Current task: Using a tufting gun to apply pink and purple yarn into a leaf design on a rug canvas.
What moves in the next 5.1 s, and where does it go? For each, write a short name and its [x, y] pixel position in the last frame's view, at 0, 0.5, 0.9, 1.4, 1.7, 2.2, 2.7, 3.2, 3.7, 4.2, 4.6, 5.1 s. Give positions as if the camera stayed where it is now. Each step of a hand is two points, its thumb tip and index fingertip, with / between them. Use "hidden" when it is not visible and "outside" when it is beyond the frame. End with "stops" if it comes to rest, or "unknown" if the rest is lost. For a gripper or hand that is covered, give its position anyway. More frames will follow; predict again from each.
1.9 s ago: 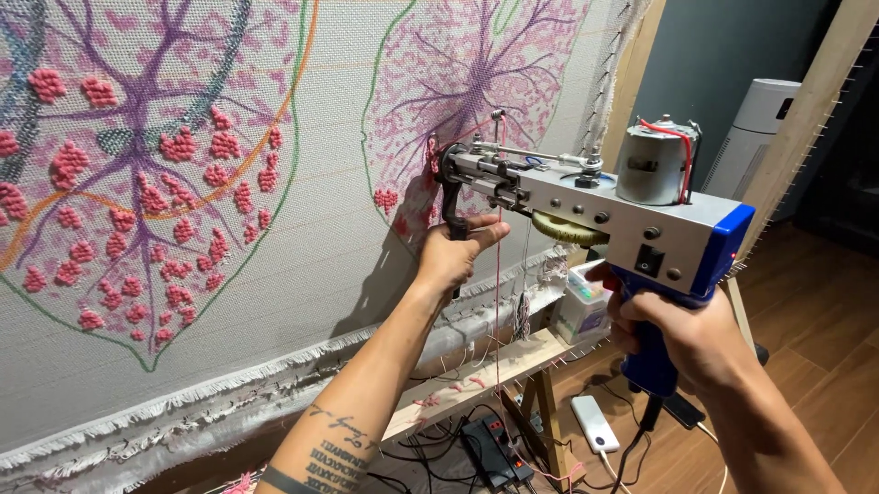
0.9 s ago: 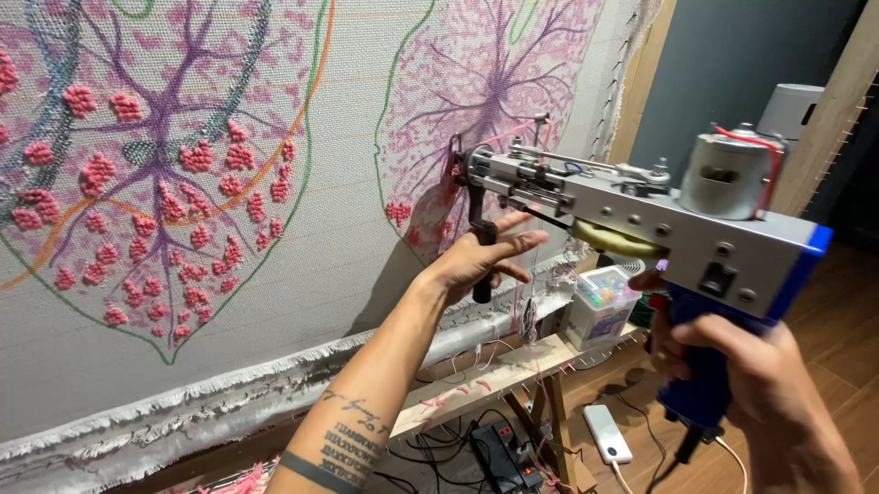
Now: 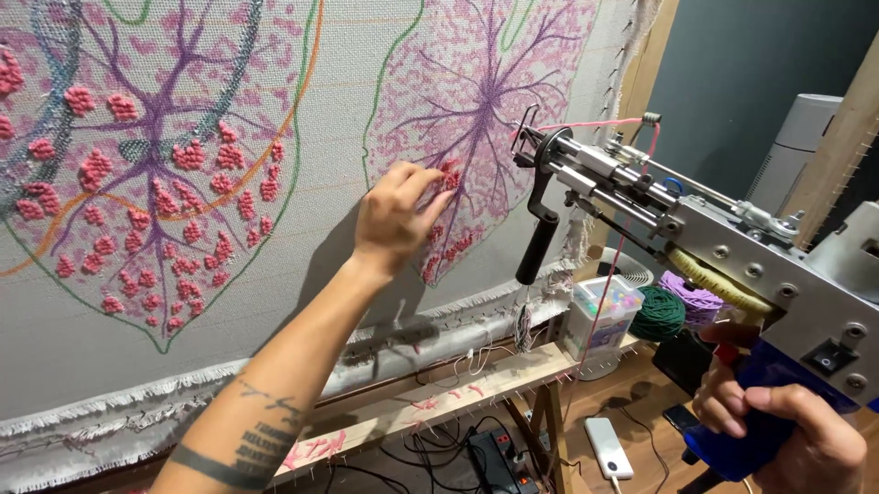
silver and blue tufting gun: [755, 274] [743, 279] [752, 281] [754, 281] [737, 284] [730, 283] [712, 302] [686, 307] [692, 307] [703, 305] [675, 303] [635, 301]
left hand: [449, 195]/[439, 176] [447, 167]/[444, 166] [462, 176]/[451, 156] [460, 152]/[455, 145] [445, 200]/[438, 148] [458, 217]/[430, 143] [547, 309]/[540, 279] [534, 306]/[537, 309] [536, 315]/[546, 299] [529, 313]/[545, 302] [524, 316]/[521, 320] [508, 306]/[511, 300]
right hand: [765, 392]/[716, 365] [758, 395]/[710, 370] [765, 398]/[725, 378] [770, 403]/[739, 402] [757, 403]/[736, 414] [753, 400]/[724, 400] [729, 395]/[691, 371] [705, 388]/[663, 360] [698, 383]/[676, 375] [709, 387]/[679, 372] [690, 389]/[666, 372] [649, 386]/[633, 367]

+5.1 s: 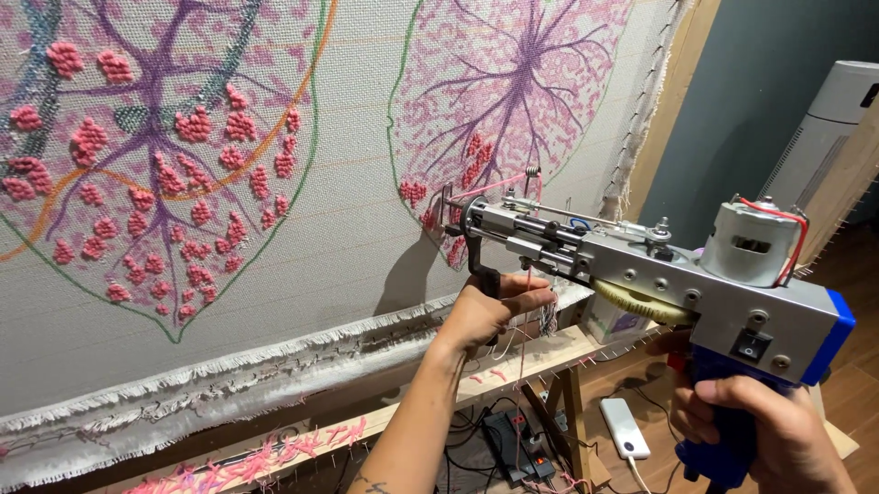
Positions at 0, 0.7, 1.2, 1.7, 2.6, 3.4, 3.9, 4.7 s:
silver and blue tufting gun: [692, 291] [694, 297] [625, 261] [626, 237] [780, 267] [776, 292] [756, 294] [684, 265]
left hand: [545, 294]/[546, 287] [544, 290]/[543, 284] [509, 256]/[504, 255] [509, 241]/[503, 234] [568, 296]/[561, 299] [558, 304]/[554, 306] [562, 296]/[564, 290] [535, 273]/[535, 275]
right hand: [707, 385]/[683, 361] [708, 395]/[682, 366] [638, 360]/[624, 337] [643, 339]/[621, 310] [831, 407]/[751, 353] [825, 432]/[746, 359] [791, 422]/[724, 355] [712, 378]/[665, 337]

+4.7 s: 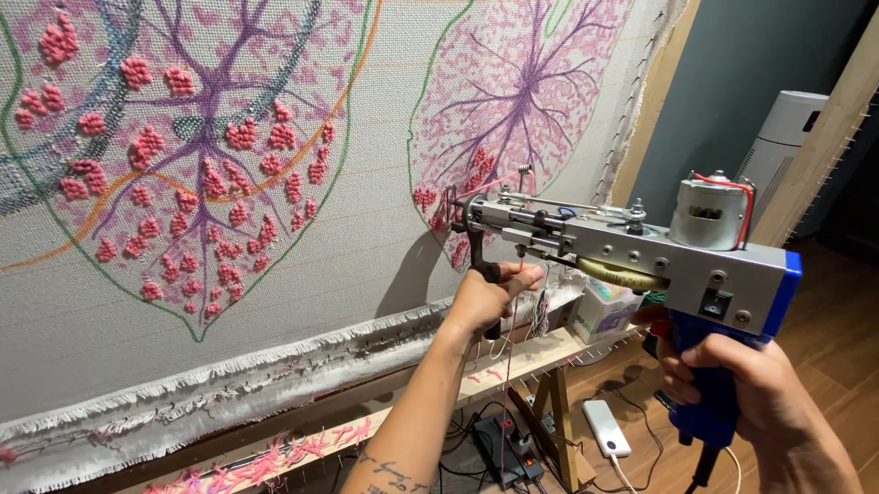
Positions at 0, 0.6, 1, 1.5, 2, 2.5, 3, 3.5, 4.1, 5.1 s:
silver and blue tufting gun: [665, 263] [596, 242] [604, 233] [699, 249] [751, 272] [731, 278] [710, 285] [704, 282] [671, 270] [603, 248]
left hand: [537, 273]/[535, 276] [510, 249]/[506, 245] [514, 245]/[510, 241] [540, 263]/[554, 266] [524, 239]/[502, 254] [446, 217]/[440, 214] [464, 219]/[446, 213] [483, 283]/[476, 281] [528, 301]/[528, 297] [496, 257]/[476, 253]
right hand: [692, 353]/[652, 324] [616, 320]/[597, 304] [625, 312]/[604, 294] [734, 350]/[696, 321] [795, 386]/[734, 341] [767, 385]/[719, 340] [745, 386]/[703, 344] [740, 385]/[694, 339] [706, 366]/[659, 321] [617, 327]/[599, 315]

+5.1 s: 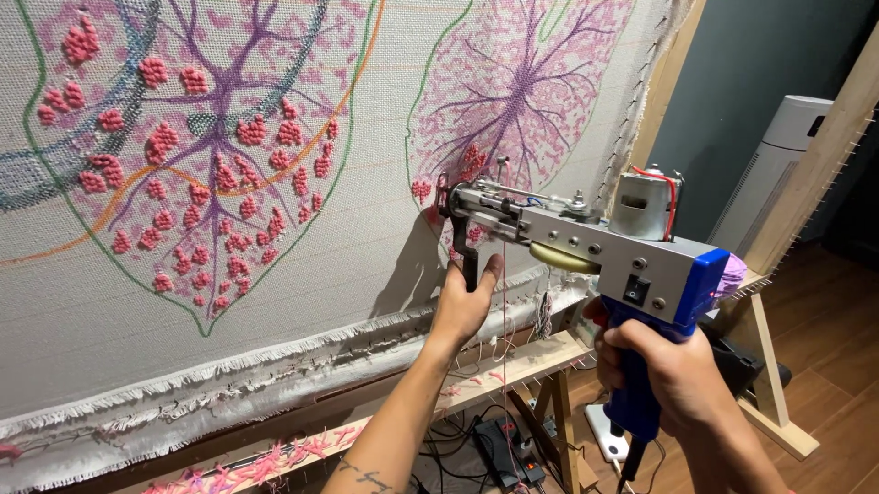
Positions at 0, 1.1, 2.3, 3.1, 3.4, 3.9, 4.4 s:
silver and blue tufting gun: [602, 252] [702, 267] [624, 255] [623, 242] [677, 260] [727, 279] [687, 281]
left hand: [497, 261]/[478, 256] [559, 263]/[572, 264] [532, 258]/[534, 259] [529, 240]/[527, 242] [551, 252]/[550, 252] [576, 279]/[569, 284] [565, 293]/[566, 291]
right hand: [614, 330]/[597, 318] [722, 362]/[688, 330] [647, 337]/[619, 317] [639, 320]/[617, 304] [703, 355]/[678, 333] [747, 375]/[713, 349] [711, 373]/[672, 341]

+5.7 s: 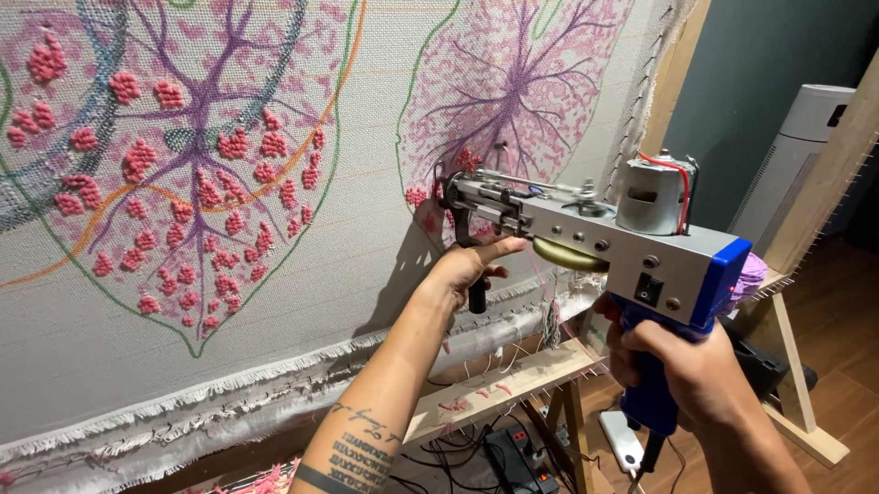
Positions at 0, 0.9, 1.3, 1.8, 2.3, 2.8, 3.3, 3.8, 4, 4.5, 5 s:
silver and blue tufting gun: [608, 250] [731, 287] [684, 285] [655, 281] [606, 264] [622, 249] [708, 293] [742, 308] [743, 309] [694, 294] [652, 274]
left hand: [521, 244]/[521, 246] [578, 286]/[584, 288] [560, 296]/[568, 291] [549, 285]/[557, 281] [515, 258]/[519, 263] [523, 246]/[527, 246] [569, 272]/[571, 273] [591, 283]/[593, 289] [593, 289]/[591, 291] [566, 298]/[566, 299] [548, 277]/[551, 278]
right hand: [629, 334]/[612, 317] [767, 395]/[714, 342] [716, 387]/[678, 348] [686, 380]/[658, 347] [621, 357]/[598, 335] [641, 345]/[617, 325] [733, 396]/[705, 369] [772, 416]/[723, 374] [775, 418]/[723, 374] [726, 394]/[684, 361] [682, 367]/[648, 341]

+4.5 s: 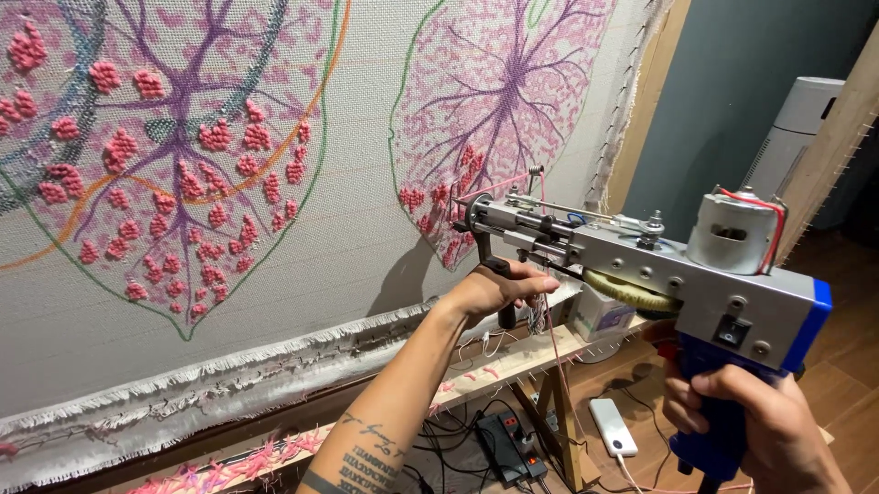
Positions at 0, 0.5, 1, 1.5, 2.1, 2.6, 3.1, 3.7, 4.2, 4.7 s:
silver and blue tufting gun: [677, 283] [637, 262] [583, 251] [596, 250] [604, 244] [617, 237] [708, 293] [629, 310] [581, 287] [537, 284]
left hand: [552, 287]/[553, 288] [536, 265]/[539, 267] [503, 240]/[504, 243] [506, 239]/[513, 250] [509, 236]/[515, 246] [512, 229]/[518, 234] [572, 270]/[581, 275] [497, 334]/[507, 336] [453, 339]/[447, 331] [484, 321]/[493, 315]
right hand: [704, 380]/[666, 348] [662, 353]/[631, 328] [602, 321]/[586, 307] [615, 323]/[595, 311] [625, 318]/[598, 305] [636, 324]/[608, 303] [745, 389]/[705, 336] [693, 345]/[668, 312] [549, 178]/[569, 140] [441, 214]/[455, 210]

